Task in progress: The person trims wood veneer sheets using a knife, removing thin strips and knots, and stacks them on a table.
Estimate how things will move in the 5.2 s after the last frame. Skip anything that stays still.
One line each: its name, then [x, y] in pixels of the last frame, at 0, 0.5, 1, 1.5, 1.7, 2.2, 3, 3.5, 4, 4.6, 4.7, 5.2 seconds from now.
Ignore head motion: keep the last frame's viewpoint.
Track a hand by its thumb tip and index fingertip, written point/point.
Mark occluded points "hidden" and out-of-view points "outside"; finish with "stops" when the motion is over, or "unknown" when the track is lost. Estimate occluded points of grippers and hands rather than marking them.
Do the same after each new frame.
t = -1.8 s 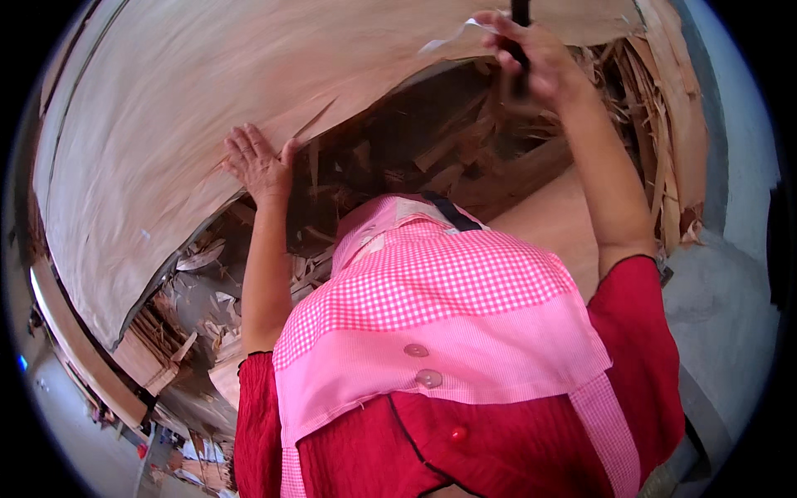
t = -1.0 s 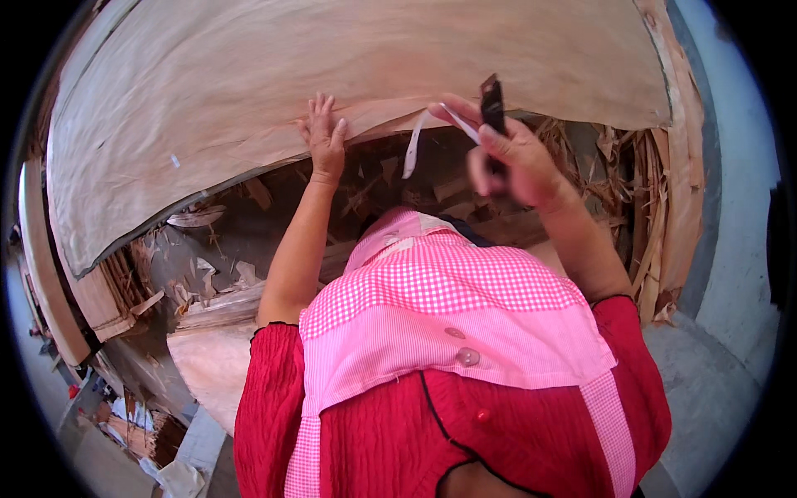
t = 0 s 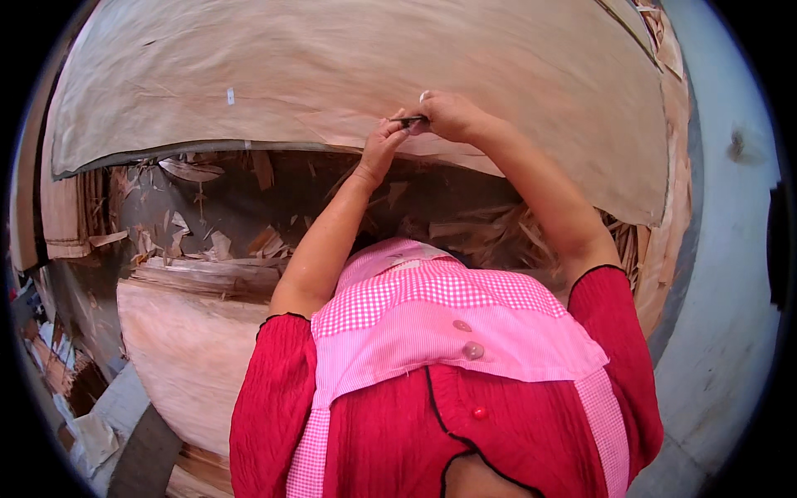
black utility knife: [410, 120] [407, 125] [522, 102] [476, 38] [382, 55] [289, 110] [308, 90] [552, 77] [526, 125] [505, 135] [507, 136] [462, 127]
white tape strip: [423, 97] [426, 100] [488, 122] [475, 63] [420, 80] [358, 98] [454, 85] [529, 84] [530, 154] [525, 156] [523, 158] [479, 153]
left hand: [408, 131]/[418, 133] [414, 147]/[418, 137] [415, 149]/[420, 134] [378, 132]/[379, 118] [329, 133]/[317, 123] [340, 133]/[322, 122] [343, 120]/[318, 102] [406, 141]/[391, 119] [469, 166]/[466, 146] [525, 179]/[513, 155] [525, 175]/[511, 153] [464, 166]/[441, 153]
right hand: [419, 124]/[411, 118] [426, 138]/[417, 129] [522, 84]/[512, 83] [466, 57]/[463, 57] [386, 77]/[383, 75] [309, 122]/[312, 118] [337, 92]/[340, 85] [524, 86]/[519, 83] [529, 148]/[523, 146] [519, 144]/[521, 138] [522, 147]/[524, 142] [472, 140]/[472, 136]

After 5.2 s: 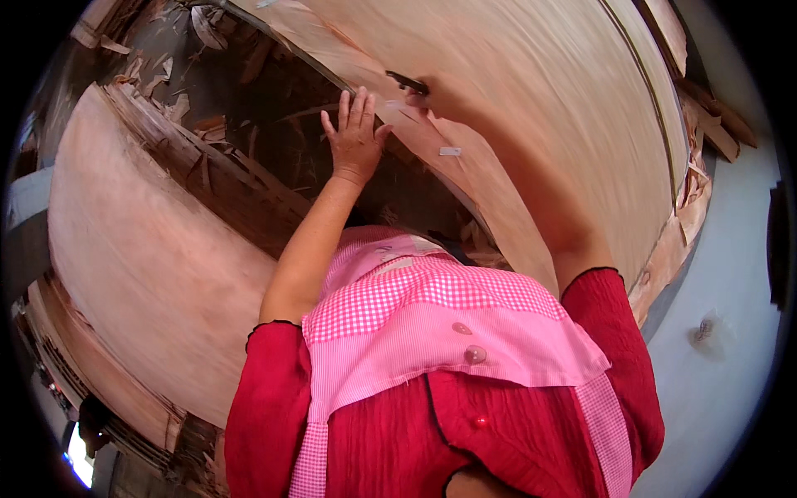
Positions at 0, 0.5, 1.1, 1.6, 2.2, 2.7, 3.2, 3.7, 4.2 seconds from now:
black utility knife: [407, 83] [382, 77] [411, 68] [459, 69] [379, 27] [445, 166] [439, 136] [489, 114] [562, 261]
white tape strip: [398, 106] [376, 98] [403, 90] [432, 71] [352, 42] stops
wide pale veneer sheet: [523, 87] [523, 87] [523, 87] [523, 87] [523, 87] [526, 99] [557, 142] [537, 85] [579, 87]
left hand: [385, 125]/[367, 96] [389, 128]/[374, 98] [410, 133]/[392, 92] [373, 84]/[357, 56] [354, 70]/[340, 38] [361, 144]/[359, 123] [392, 147]/[387, 131] [389, 146]/[395, 124] [373, 170]/[375, 156]
right hand: [409, 101]/[414, 101] [395, 93]/[402, 93] [417, 88]/[428, 91] [431, 74]/[434, 78] [387, 48]/[397, 41] [444, 168]/[450, 161] [437, 144]/[441, 137] [469, 128]/[473, 130] [559, 254]/[567, 240]

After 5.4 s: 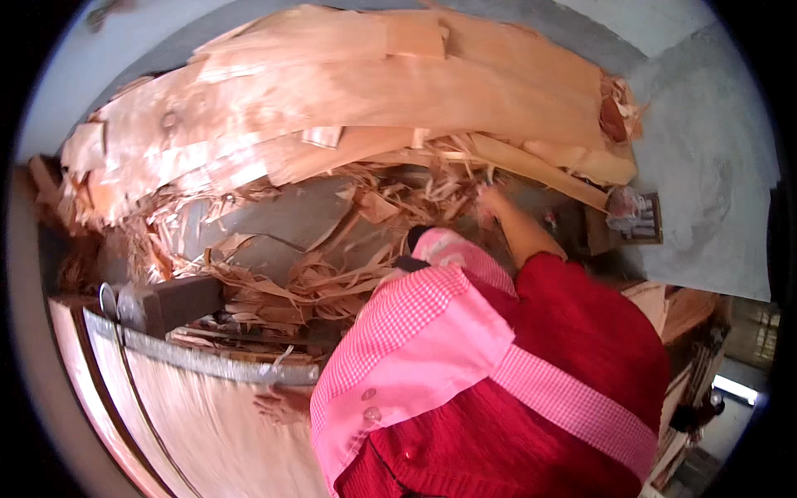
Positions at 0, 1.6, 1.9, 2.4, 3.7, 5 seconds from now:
black utility knife: hidden hidden hidden hidden [515, 148] [567, 62]
long veneer sheet with knot: [361, 106] [361, 106] [361, 106] [361, 106] [404, 105] [338, 79]
left hand: [271, 385]/[256, 395] [393, 299]/[383, 293] [367, 289]/[354, 285] [300, 266]/[295, 265] [390, 221]/[387, 217] [299, 112]/[288, 127]
right hand: [480, 190]/[480, 193] [430, 143]/[430, 147] [381, 141]/[383, 145] [333, 122]/[336, 123] [510, 142]/[510, 145] [552, 58]/[554, 67]

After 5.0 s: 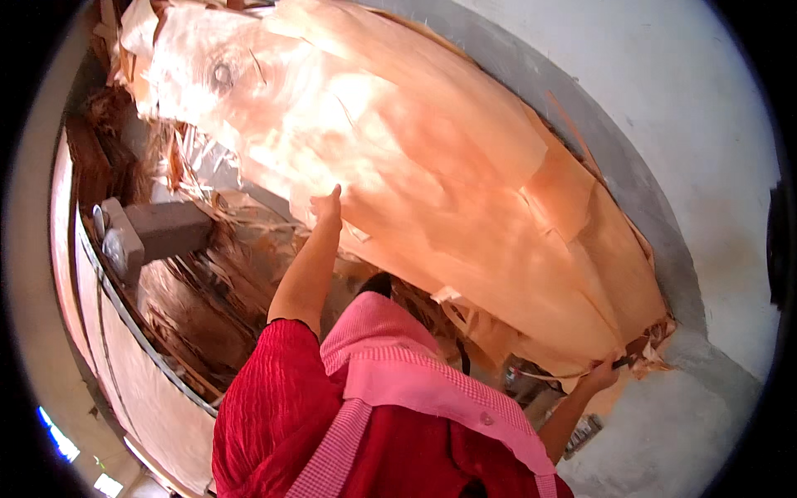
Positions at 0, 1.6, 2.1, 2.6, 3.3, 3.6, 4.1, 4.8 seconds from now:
black utility knife: [619, 364] hidden [35, 178] hidden [33, 256] [45, 299] [59, 363] [90, 417]
long veneer sheet with knot: [398, 187] [49, 232] [99, 311] [79, 252] [39, 272] [48, 308] [72, 374] [118, 370]

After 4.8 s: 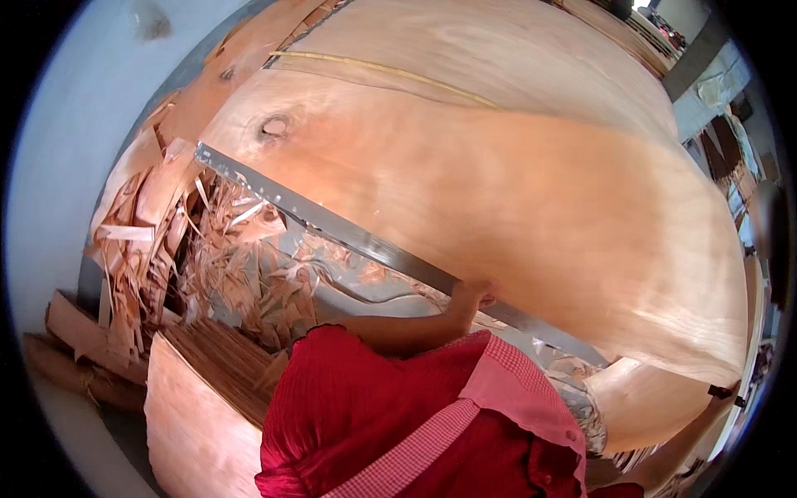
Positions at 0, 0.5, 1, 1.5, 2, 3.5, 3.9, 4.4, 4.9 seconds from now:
black utility knife: [726, 395] [688, 361] [680, 380] [664, 396] [652, 267] [754, 288] [686, 370] [725, 281] [703, 358]
long veneer sheet with knot: [498, 199] [563, 241] [588, 262] [552, 251] [523, 230] [558, 82] [509, 263] [554, 187] [505, 206]
left hand: [491, 279]/[493, 280] [502, 267]/[501, 271] [547, 311]/[547, 313] [532, 308]/[533, 314] [484, 169]/[493, 140] [301, 56]/[299, 26] [378, 266]/[379, 253] [336, 101]/[335, 100] [314, 218]/[325, 189]
right hand: [742, 380]/[741, 373] [697, 345]/[693, 352] [688, 366]/[685, 369] [674, 381]/[671, 381] [644, 280]/[654, 262] [747, 270]/[751, 267] [686, 358]/[691, 352] [722, 285]/[722, 288] [705, 345]/[709, 339]

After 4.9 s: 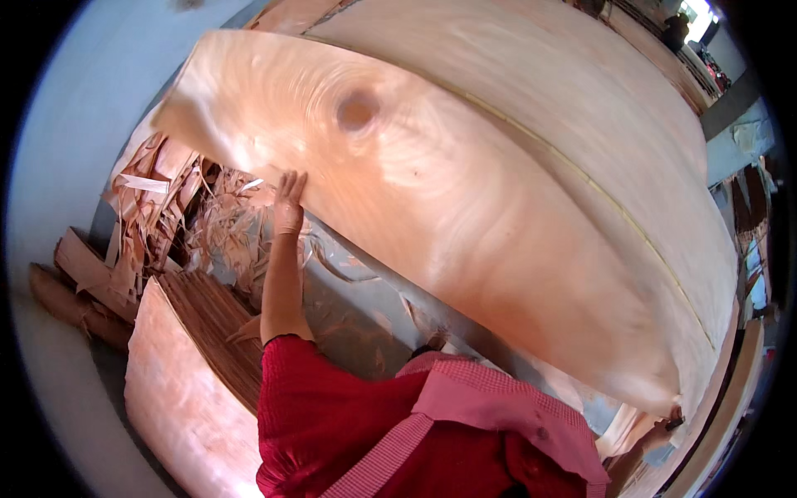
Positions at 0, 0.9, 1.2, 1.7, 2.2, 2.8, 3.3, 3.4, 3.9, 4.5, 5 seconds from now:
black utility knife: [673, 423] [687, 345] [624, 460] [583, 430] [709, 434] [648, 437] [651, 448] [659, 453] [649, 448] [658, 423] [656, 412]
long veneer sheet with knot: [461, 212] [584, 276] [625, 295] [580, 321] [684, 291] [633, 353] [622, 383] [628, 384] [650, 376] [663, 360] [674, 369]
left hand: [288, 197]/[301, 173] [430, 198]/[433, 170] [528, 260]/[520, 235] [500, 250]/[498, 226] [497, 253]/[503, 228] [503, 235]/[499, 221] [507, 231]/[498, 215] [504, 231]/[495, 213] [574, 279]/[575, 256] [633, 412]/[647, 408] [664, 370]/[668, 359]
right hand: [678, 410]/[685, 404] [681, 351]/[689, 344] [620, 445]/[622, 441] [575, 429]/[585, 424] [701, 437]/[705, 436] [649, 438]/[651, 436] [651, 441]/[651, 440] [659, 444]/[661, 443] [653, 438]/[653, 442] [666, 419]/[665, 419] [673, 414]/[675, 406]

